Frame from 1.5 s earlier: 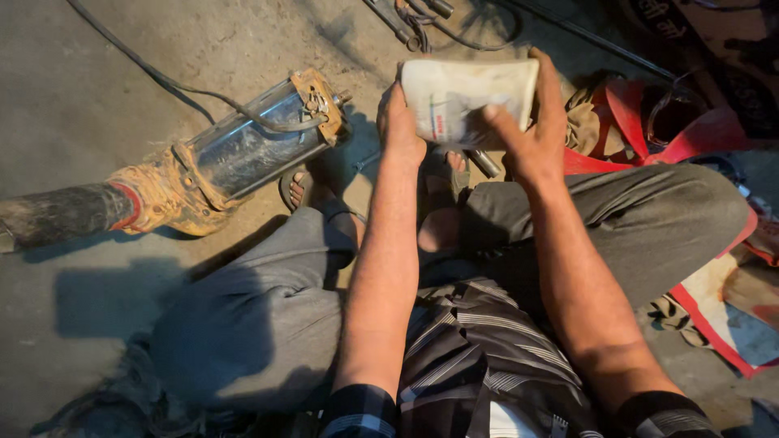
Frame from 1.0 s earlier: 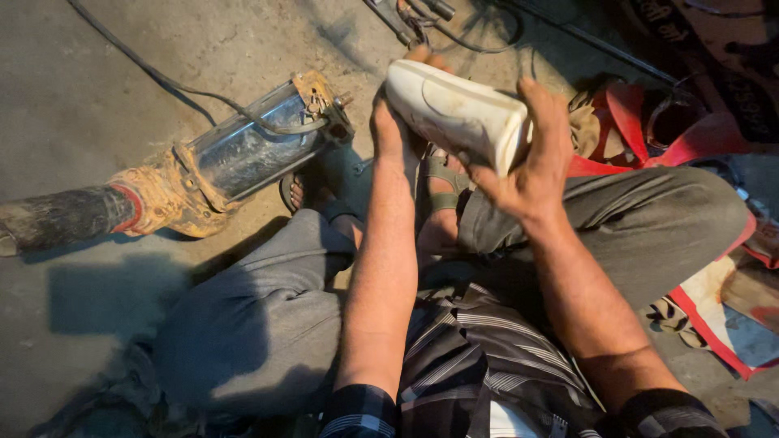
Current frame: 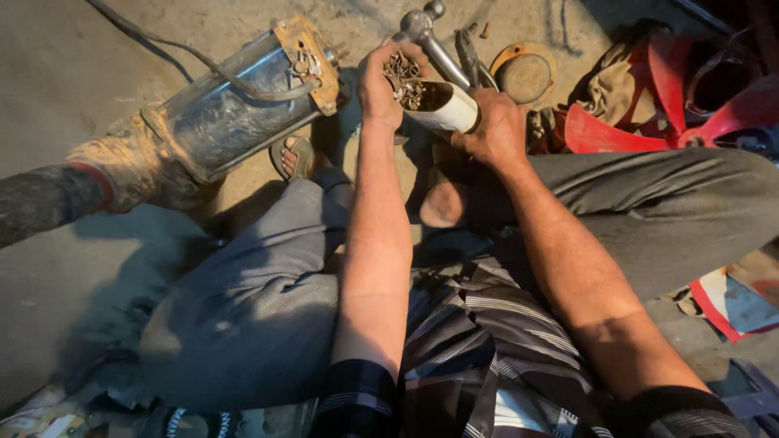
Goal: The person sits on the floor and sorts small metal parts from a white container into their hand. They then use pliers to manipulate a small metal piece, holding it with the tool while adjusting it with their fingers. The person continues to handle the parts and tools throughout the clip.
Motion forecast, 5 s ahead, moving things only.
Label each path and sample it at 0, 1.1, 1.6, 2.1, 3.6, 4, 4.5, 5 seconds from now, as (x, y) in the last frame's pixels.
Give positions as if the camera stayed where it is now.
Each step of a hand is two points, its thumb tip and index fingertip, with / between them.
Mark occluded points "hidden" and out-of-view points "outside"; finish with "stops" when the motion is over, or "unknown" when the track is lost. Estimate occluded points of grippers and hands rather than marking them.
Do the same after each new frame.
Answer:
white plastic container: (444, 107) (420, 95) (421, 94) (420, 90) (405, 95) (400, 89) (400, 84) (396, 84)
handful of small screws and washers: (403, 78) (381, 77) (382, 76) (382, 80) (380, 80) stops
small thin metal pin: hidden hidden hidden hidden (406, 66) (336, 43) (334, 43) hidden
left hand: (386, 46)/(412, 53) (358, 49)/(382, 51) (357, 49)/(383, 47) (357, 55)/(383, 51) (352, 55)/(369, 52) (348, 75)/(364, 71) (360, 70)/(376, 68) (360, 72)/(374, 68)
right hand: (455, 139)/(468, 108) (420, 122)/(441, 57) (409, 120)/(414, 80) (410, 102)/(404, 74) (408, 74)/(409, 60) (349, 43)/(339, 34) (343, 39)/(331, 34) (350, 35)/(347, 36)

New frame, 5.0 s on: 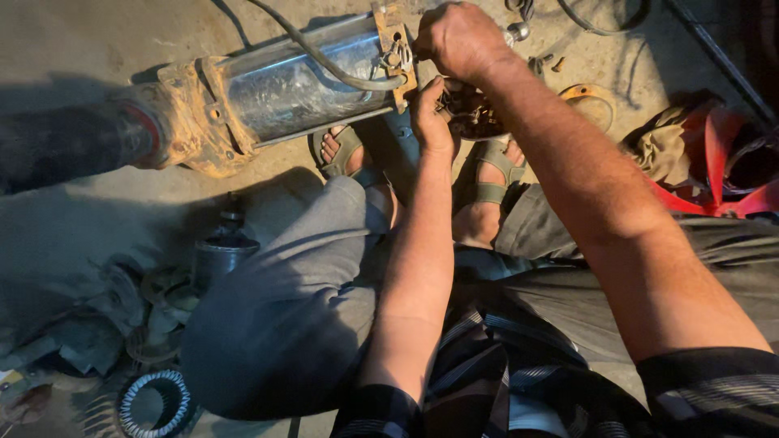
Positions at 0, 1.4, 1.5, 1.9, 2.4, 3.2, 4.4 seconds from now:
white plastic container: (475, 112) (553, 126) (561, 127) (681, 107) (681, 116) stops
dark metal pliers: (537, 68) (537, 68) (537, 68) (537, 68) (537, 68) (531, 98) (571, 152)
small thin metal pin: hidden hidden hidden hidden (618, 136) hidden (659, 170)
left hand: (435, 86)/(450, 86) (563, 160)/(559, 128) (590, 167)/(598, 127) (502, 86)/(505, 82) (587, 137)/(596, 133) (551, 120)/(549, 114) (650, 196)/(668, 187)
right hand: (439, 47)/(433, 46) (526, 156)/(526, 156) (557, 158)/(553, 148) (677, 138)/(692, 134) (615, 161)/(626, 148) (547, 136)/(557, 135) (577, 262)/(570, 246)

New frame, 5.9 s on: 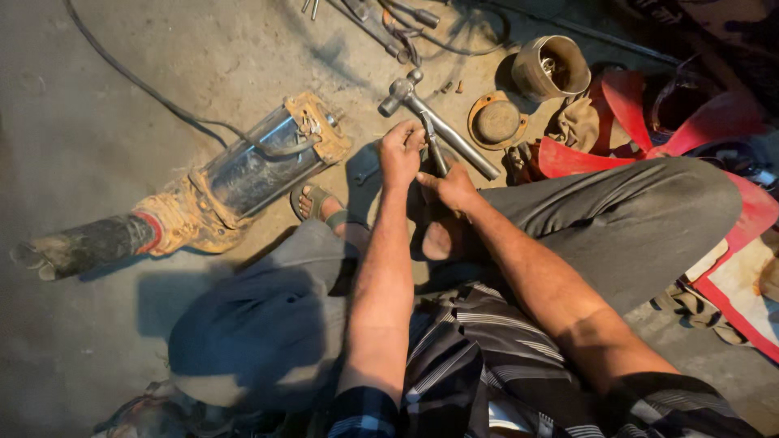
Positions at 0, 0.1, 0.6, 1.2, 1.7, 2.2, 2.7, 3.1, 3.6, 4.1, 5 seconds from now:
dark metal pliers: (435, 148) (433, 149) (434, 144) (434, 149) (433, 141) (435, 144) (436, 145) (438, 148) (443, 143) (465, 144) (475, 139)
small thin metal pin: (424, 131) (423, 134) (426, 135) (428, 137) (430, 132) (429, 134) (429, 132) (429, 131) (435, 118) (451, 116) (454, 116)
left hand: (420, 133)/(421, 132) (423, 133)/(422, 135) (425, 132)/(424, 131) (425, 139)/(422, 135) (427, 134)/(424, 133) (424, 134)/(421, 133) (423, 136)/(421, 135) (421, 134)/(419, 131) (430, 122)/(425, 115) (448, 124)/(443, 115) (454, 120)/(448, 111)
right hand: (419, 179)/(425, 168) (420, 177)/(426, 167) (432, 166)/(435, 162) (430, 172)/(435, 170) (434, 172)/(434, 168) (439, 169)/(443, 170) (437, 171)/(449, 171) (444, 174)/(442, 172) (439, 175)/(433, 164) (443, 181)/(429, 152) (443, 169)/(448, 125)

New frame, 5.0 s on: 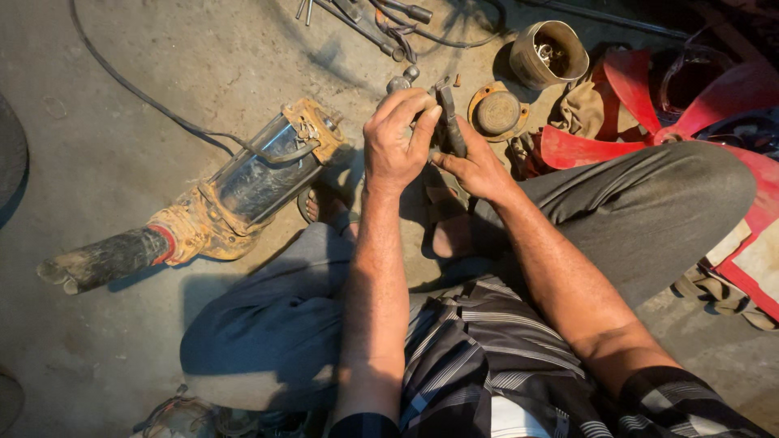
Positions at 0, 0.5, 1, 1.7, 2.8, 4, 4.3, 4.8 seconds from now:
dark metal pliers: (450, 122) (440, 144) (439, 151) (452, 123) (453, 127) (443, 134) (442, 145) (446, 129)
small thin metal pin: (438, 105) (431, 123) (437, 116) (447, 101) (448, 102) (436, 113) (439, 111) (443, 108)
left hand: (434, 106)/(429, 99) (427, 125)/(424, 119) (424, 133)/(421, 127) (445, 103)/(439, 94) (444, 104)/(439, 97) (431, 113)/(430, 107) (432, 123)/(432, 116) (437, 110)/(434, 102)
right hand: (435, 159)/(437, 116) (428, 177)/(434, 155) (431, 179)/(437, 163) (443, 172)/(429, 155) (444, 176)/(427, 158) (429, 176)/(426, 149) (421, 175)/(430, 157) (435, 177)/(427, 170)

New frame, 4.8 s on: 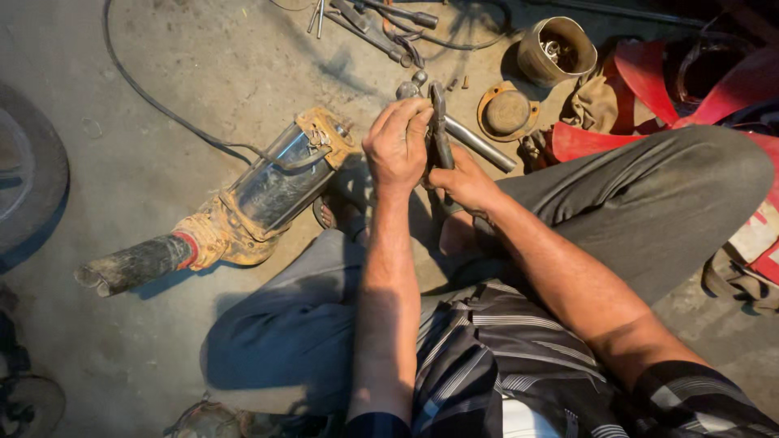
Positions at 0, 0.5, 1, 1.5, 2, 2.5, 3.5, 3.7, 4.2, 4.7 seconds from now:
dark metal pliers: (441, 128) (442, 134) (442, 130) (442, 129) (441, 130) (446, 132) (466, 120) (453, 140) (442, 129) (446, 128)
left hand: (422, 110)/(419, 103) (423, 110)/(421, 102) (425, 113)/(422, 104) (426, 112)/(424, 104) (427, 111)/(426, 104) (430, 112)/(427, 103) (444, 114)/(443, 106) (433, 123)/(440, 111) (424, 112)/(422, 107) (426, 115)/(421, 110)
right hand: (433, 177)/(424, 171) (435, 182)/(425, 170) (434, 178)/(424, 143) (434, 176)/(427, 154) (426, 176)/(419, 162) (436, 176)/(425, 154) (456, 167)/(452, 143) (437, 167)/(440, 151) (436, 168)/(429, 130) (429, 151)/(435, 113)

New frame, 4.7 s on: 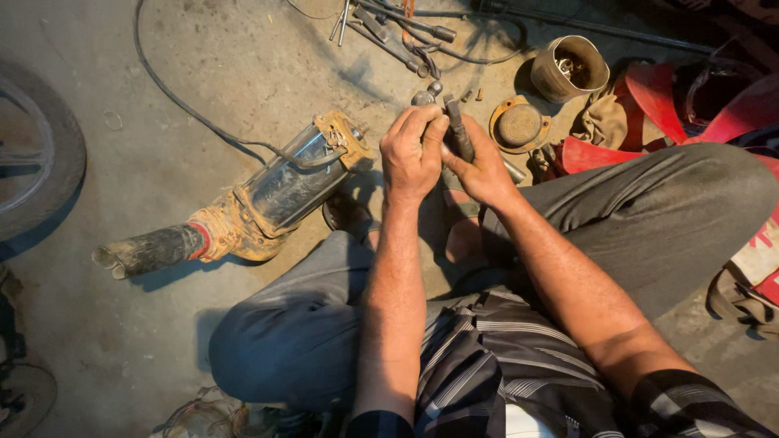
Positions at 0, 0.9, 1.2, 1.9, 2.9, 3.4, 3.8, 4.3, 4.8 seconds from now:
dark metal pliers: (459, 131) (450, 150) (447, 146) (449, 129) (455, 129) (439, 158) (447, 158) (449, 151) (455, 167)
small thin metal pin: (446, 113) hidden hidden (442, 111) (445, 113) (425, 142) (432, 141) hidden hidden
left hand: (442, 116)/(438, 110) (435, 128)/(433, 124) (433, 124)/(433, 121) (434, 111)/(431, 103) (437, 113)/(435, 107) (423, 143)/(420, 138) (429, 145)/(428, 142) (435, 145)/(432, 143) (438, 159)/(434, 158)
right hand: (442, 153)/(449, 116) (439, 170)/(446, 156) (438, 163)/(445, 147) (446, 175)/(439, 171) (438, 142)/(438, 132) (437, 179)/(444, 173) (448, 184)/(449, 176) (452, 180)/(456, 169) (444, 187)/(448, 187)

